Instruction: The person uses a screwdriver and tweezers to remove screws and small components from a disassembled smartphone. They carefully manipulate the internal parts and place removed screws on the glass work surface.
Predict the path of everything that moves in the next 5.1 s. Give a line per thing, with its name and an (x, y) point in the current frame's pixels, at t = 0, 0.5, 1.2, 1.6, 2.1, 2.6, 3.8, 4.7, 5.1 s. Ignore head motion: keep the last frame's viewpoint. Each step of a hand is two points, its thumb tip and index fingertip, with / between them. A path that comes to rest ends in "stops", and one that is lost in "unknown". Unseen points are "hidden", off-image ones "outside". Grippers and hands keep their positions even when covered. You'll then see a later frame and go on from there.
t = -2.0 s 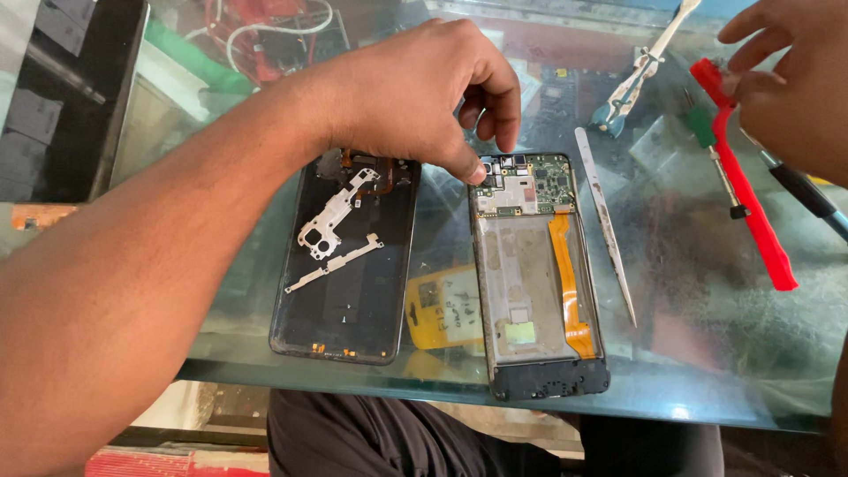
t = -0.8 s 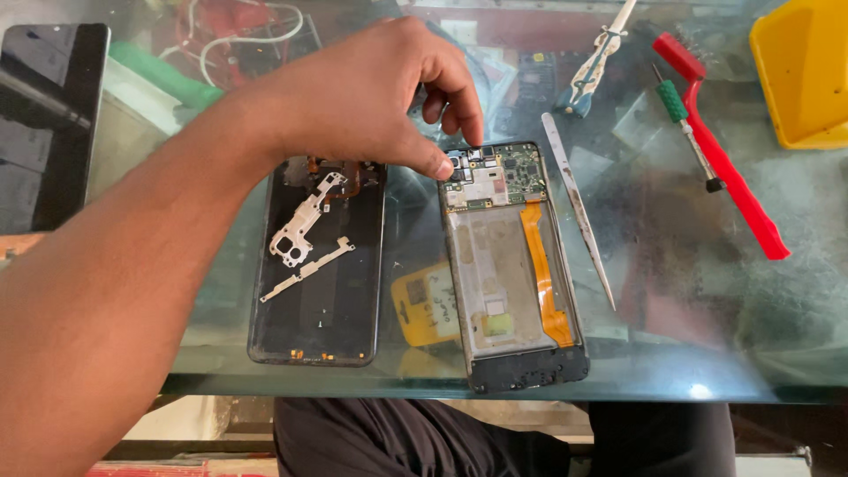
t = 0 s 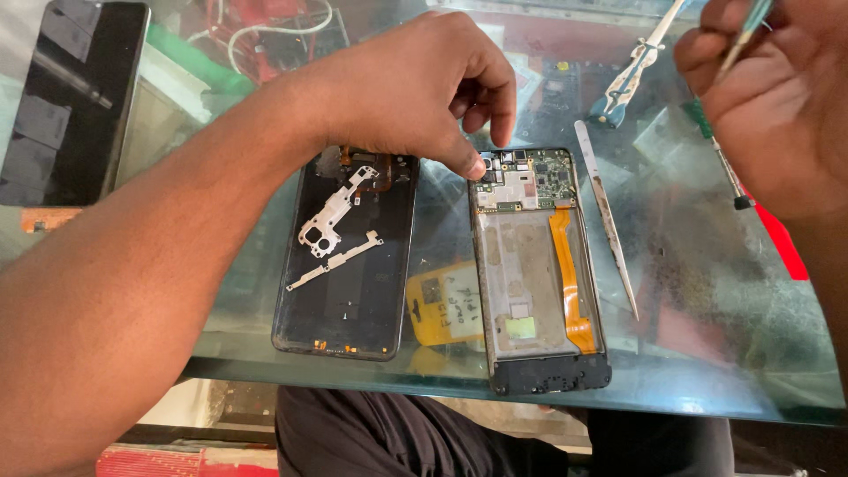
black and teal precision screwdriver: (757, 16) (666, 96) (663, 97) (660, 92) stops
right hand: (687, 101)/(698, 83) (603, 126)/(600, 102) (610, 125)/(596, 102) (609, 120)/(596, 102) (610, 118)/(595, 101) (605, 121)/(591, 105) (600, 118)/(587, 103) (602, 116)/(600, 106) (603, 113)/(596, 102)

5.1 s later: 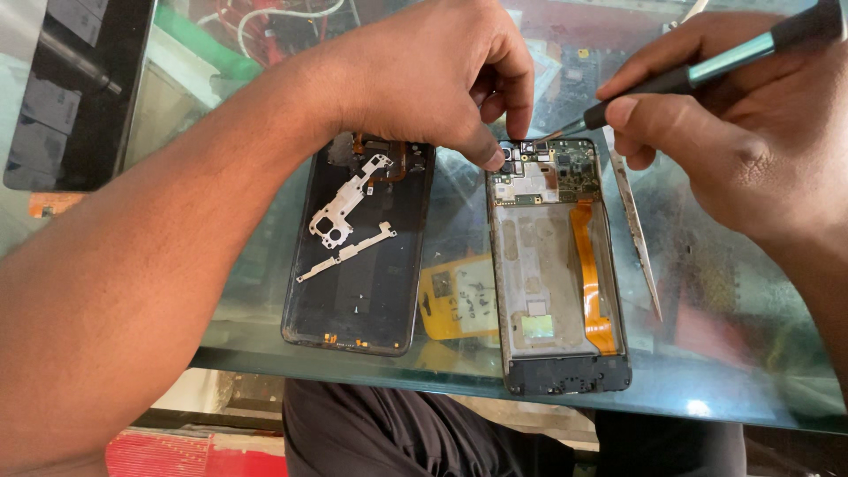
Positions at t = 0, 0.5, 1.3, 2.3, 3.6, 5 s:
left hand: (484, 174)/(505, 136) (485, 174)/(505, 136) (487, 174)/(507, 136) (483, 175)/(516, 138) (489, 177)/(512, 136) (503, 149)/(511, 130)

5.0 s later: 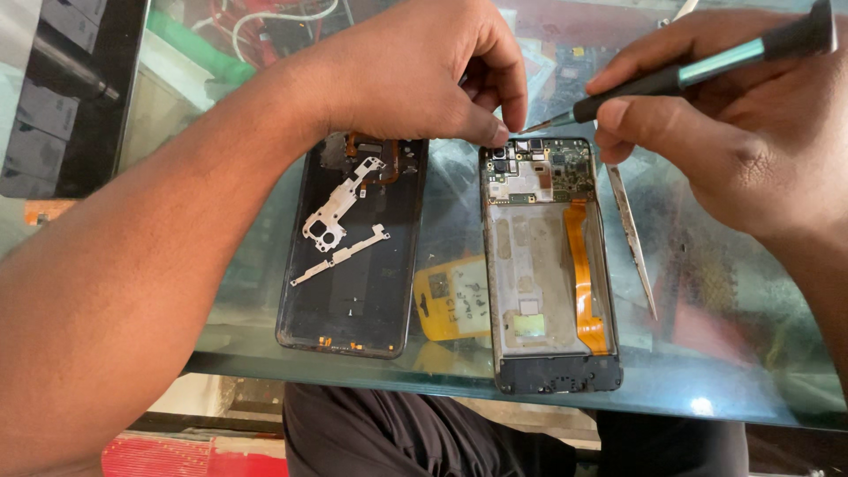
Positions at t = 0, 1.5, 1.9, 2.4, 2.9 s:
black and teal precision screwdriver: (677, 80) (671, 90) (684, 82) (697, 72) (754, 34)
left hand: (499, 149)/(506, 130) (497, 159)/(505, 136) (499, 153)/(496, 133) (501, 136)/(490, 123) (537, 101)/(533, 80)
right hand: (612, 100)/(605, 81) (605, 111)/(599, 88) (617, 105)/(610, 82) (627, 95)/(619, 72) (686, 76)/(664, 55)

